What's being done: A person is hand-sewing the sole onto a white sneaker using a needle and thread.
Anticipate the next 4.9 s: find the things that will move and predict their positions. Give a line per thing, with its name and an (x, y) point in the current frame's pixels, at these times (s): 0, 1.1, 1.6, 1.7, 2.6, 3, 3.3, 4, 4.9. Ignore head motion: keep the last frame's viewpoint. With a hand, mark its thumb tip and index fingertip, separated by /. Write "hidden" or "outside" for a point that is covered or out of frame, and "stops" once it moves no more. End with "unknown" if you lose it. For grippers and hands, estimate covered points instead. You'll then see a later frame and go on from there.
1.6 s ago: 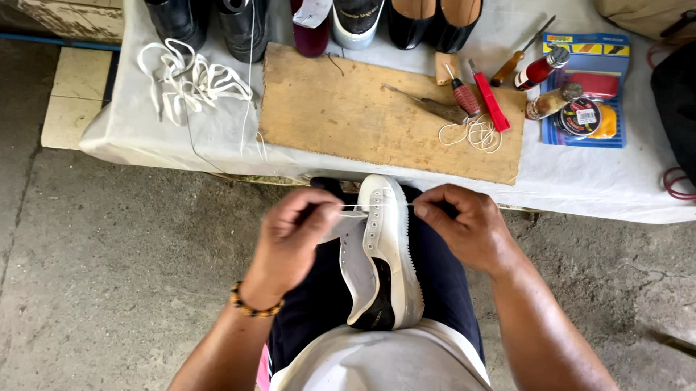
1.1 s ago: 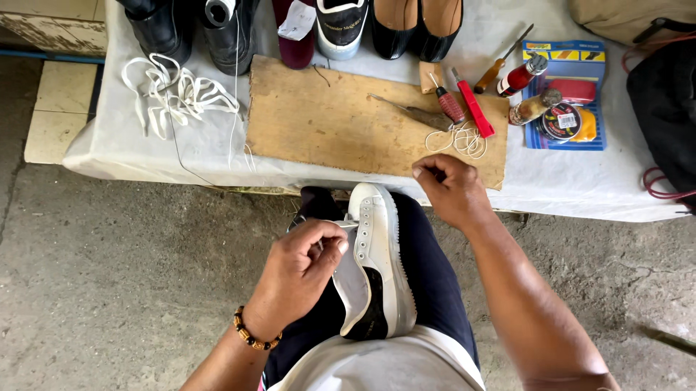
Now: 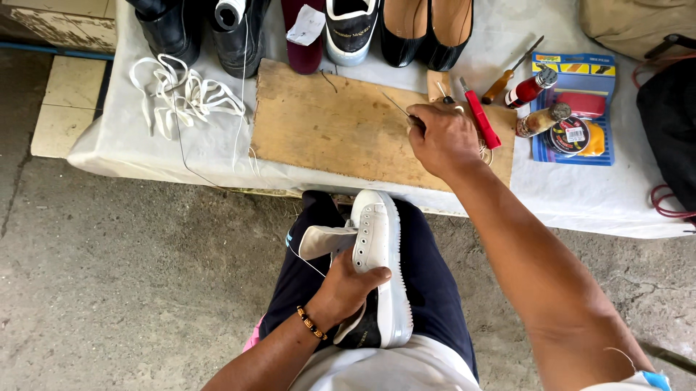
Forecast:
white sneaker with black heel: (376, 269) (365, 277) (369, 276) (369, 276) (368, 274) (367, 273) (368, 270) (365, 276) (367, 259)
sewing awl with dark wooden handle: (410, 117) (412, 238) (429, 254) (429, 255) (433, 250) (432, 252) (423, 241) (408, 226) (405, 226)
white sewing thread: (304, 261) hidden hidden hidden hidden hidden hidden hidden (382, 235)
left hand: (387, 270)/(386, 261) (371, 277)/(373, 263) (369, 275)/(371, 258) (370, 273)/(373, 257) (369, 269)/(374, 252) (371, 269)/(376, 253) (372, 268)/(377, 253) (362, 280)/(364, 263) (376, 239)/(370, 241)
right hand: (415, 128)/(410, 112) (414, 246)/(401, 225) (428, 259)/(412, 238) (429, 258)/(412, 239) (434, 256)/(416, 241) (431, 258)/(414, 243) (431, 246)/(413, 237) (419, 217)/(402, 213) (395, 238)/(372, 208)

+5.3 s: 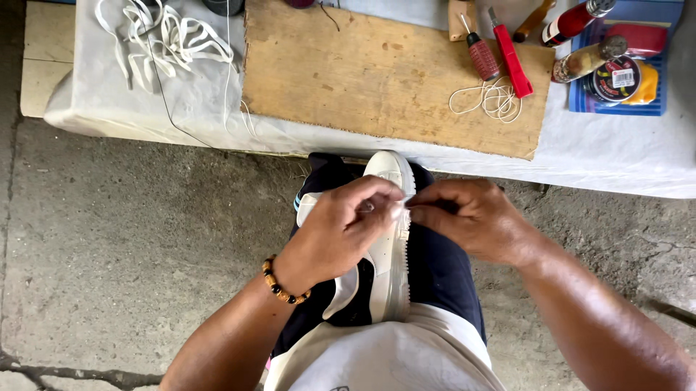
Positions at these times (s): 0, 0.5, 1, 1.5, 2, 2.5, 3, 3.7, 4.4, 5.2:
white sneaker with black heel: (385, 241) (385, 241) (381, 239) (381, 239) (381, 238) (382, 238) (380, 238) (353, 229) (344, 223) (347, 257)
sewing awl with dark wooden handle: (440, 204) (440, 196) (456, 196) (458, 195) (438, 209) (478, 185) (468, 180) (458, 185) (451, 183) (431, 188)
white sewing thread: (405, 203) (359, 195) (407, 197) (405, 200) (404, 203) (426, 180) (427, 174) (406, 184) (396, 179) (282, 172)
left hand: (393, 201)/(401, 198) (336, 230)/(347, 219) (377, 217)/(387, 207) (385, 214)/(392, 206) (387, 219)/(392, 209) (392, 224)/(393, 215) (374, 205)/(387, 202) (364, 237)/(366, 216) (352, 236)/(355, 213) (339, 255)/(354, 198)
right hand: (413, 215)/(404, 202) (413, 196)/(409, 181) (412, 195)/(413, 190) (410, 198)/(423, 199) (402, 205)/(423, 213) (504, 124)/(480, 149) (461, 150)/(447, 152) (425, 176)/(421, 178) (414, 184)/(411, 178) (401, 154)/(393, 157)

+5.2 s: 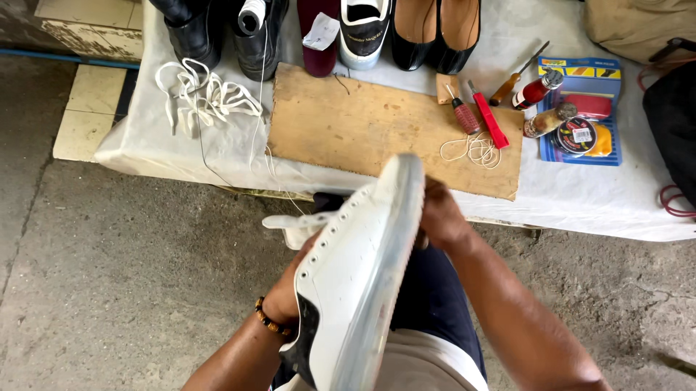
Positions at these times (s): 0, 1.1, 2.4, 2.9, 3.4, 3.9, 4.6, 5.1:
white sneaker with black heel: (353, 277) (354, 236) (314, 243) (325, 242) (347, 283) (319, 182) (330, 176) (352, 268)
sewing awl with dark wooden handle: (426, 223) (453, 204) (501, 206) (448, 209) (437, 151) (391, 257) (449, 246) (464, 179)
white sewing thread: (296, 206) hidden (414, 177) (400, 230) (410, 145) (372, 283) (384, 251) (421, 169)
left hand: (348, 274)/(360, 227) (354, 259)/(361, 232) (324, 248)/(323, 207) (335, 261)/(339, 234) (344, 293)/(354, 277) (342, 199)/(351, 165) (335, 178)/(342, 161) (347, 268)/(359, 250)
right hand: (400, 193)/(393, 196) (429, 179)/(425, 166) (484, 163)/(492, 149) (427, 178)/(420, 180) (418, 100)/(413, 108) (374, 238)/(370, 256) (419, 239)/(408, 240) (462, 115)/(451, 130)

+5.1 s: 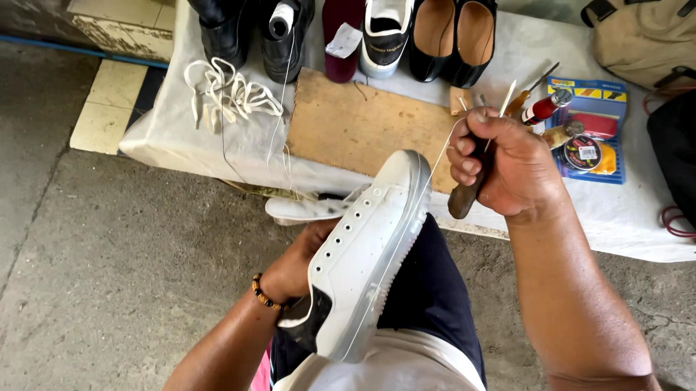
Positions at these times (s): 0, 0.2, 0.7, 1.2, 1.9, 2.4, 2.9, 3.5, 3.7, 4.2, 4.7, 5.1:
white sneaker with black heel: (362, 258) (357, 257) (330, 223) (309, 211) (350, 265) (335, 246) (356, 235) (371, 271) (380, 277) stops
sewing awl with dark wooden handle: (473, 179) (470, 183) (455, 194) (437, 213) (443, 192) (461, 178) (430, 207) (468, 205) (461, 223) (452, 227) (442, 224) (474, 244)
white sewing thread: (433, 168) (434, 161) (395, 264) (405, 167) (439, 162) (410, 199) (409, 203) (424, 207) (428, 219) (424, 212) (420, 212) (451, 226)
left hand: (358, 258)/(370, 242) (356, 258)/(364, 245) (308, 231)/(317, 220) (295, 203)/(307, 189) (345, 279)/(361, 246) (345, 253)/(352, 225) (368, 235)/(371, 218) (377, 255)/(380, 243) (388, 263)/(389, 250) (387, 260)/(388, 244) (386, 260)/(386, 238) (366, 268)/(376, 249)
right hand: (474, 119)/(463, 133) (469, 126)/(459, 137) (447, 198)/(445, 202) (434, 218)/(435, 214) (421, 185)/(402, 168) (437, 180)/(435, 172) (406, 201)/(401, 194) (456, 199)/(454, 184) (454, 226)/(447, 205) (445, 231)/(441, 219) (440, 226)/(434, 218) (454, 217)/(451, 205)

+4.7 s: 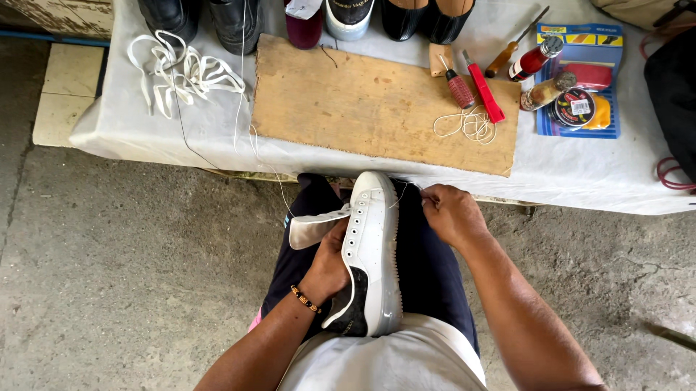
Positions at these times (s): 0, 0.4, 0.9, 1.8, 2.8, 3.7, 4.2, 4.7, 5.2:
sewing awl with dark wooden handle: (430, 199) (460, 221) (439, 226) (445, 190) (418, 76) (416, 87) stops
white sewing thread: (407, 187) (438, 201) (427, 206) (404, 167) (410, 146) (439, 153) (446, 134) (372, 155) (293, 178)
small amber glass bottle: (543, 93) (543, 93) (543, 93) (543, 93) (543, 93) (542, 95) (525, 107) (483, 153) (452, 161)
metal bottle cap: (565, 80) (565, 80) (565, 80) (565, 80) (565, 80) (561, 84) (547, 92) (504, 157) (479, 149)
left hand: (372, 242)/(371, 219) (350, 255)/(359, 233) (426, 208)/(427, 200) (402, 182)/(406, 179) (412, 159)/(412, 164) (437, 153)/(438, 155) (444, 130)/(449, 128) (502, 147)/(467, 134) (461, 135)/(433, 148)
right hand: (429, 200)/(422, 192) (441, 192)/(437, 179) (436, 183)/(437, 174) (412, 171)/(411, 163) (408, 65)/(408, 74) (529, 99)/(564, 88) (512, 109)/(529, 101) (459, 171)/(457, 153) (425, 172)/(445, 160)

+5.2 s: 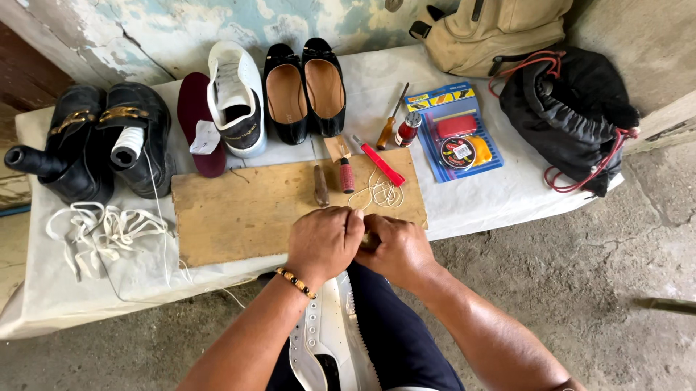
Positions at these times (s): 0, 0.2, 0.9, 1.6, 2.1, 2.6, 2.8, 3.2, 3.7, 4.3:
small amber glass bottle: (368, 237) (366, 232) (363, 228) (361, 197) (346, 200) (344, 201) (344, 201) (344, 201) hidden hidden
metal bottle cap: (372, 232) (363, 231) (338, 228) (322, 224) (324, 226) (328, 244) (325, 236) (321, 228) (349, 196) hidden
left hand: (364, 215)/(349, 230) (365, 207)/(348, 237) (341, 210)/(340, 249) (330, 239)/(325, 214) (333, 242)/(326, 215) (334, 253)/(331, 228) (330, 245)/(328, 221) (327, 235)/(325, 211) (343, 205)/(346, 184) (356, 210)/(352, 178)
right hand: (352, 250)/(365, 235) (358, 249)/(368, 227) (361, 235)/(361, 211) (350, 212)/(357, 190) (350, 216)/(355, 182) (354, 257)/(336, 242) (354, 263)/(340, 239) (373, 248)/(359, 216) (382, 235)/(379, 209) (379, 232)/(376, 208)

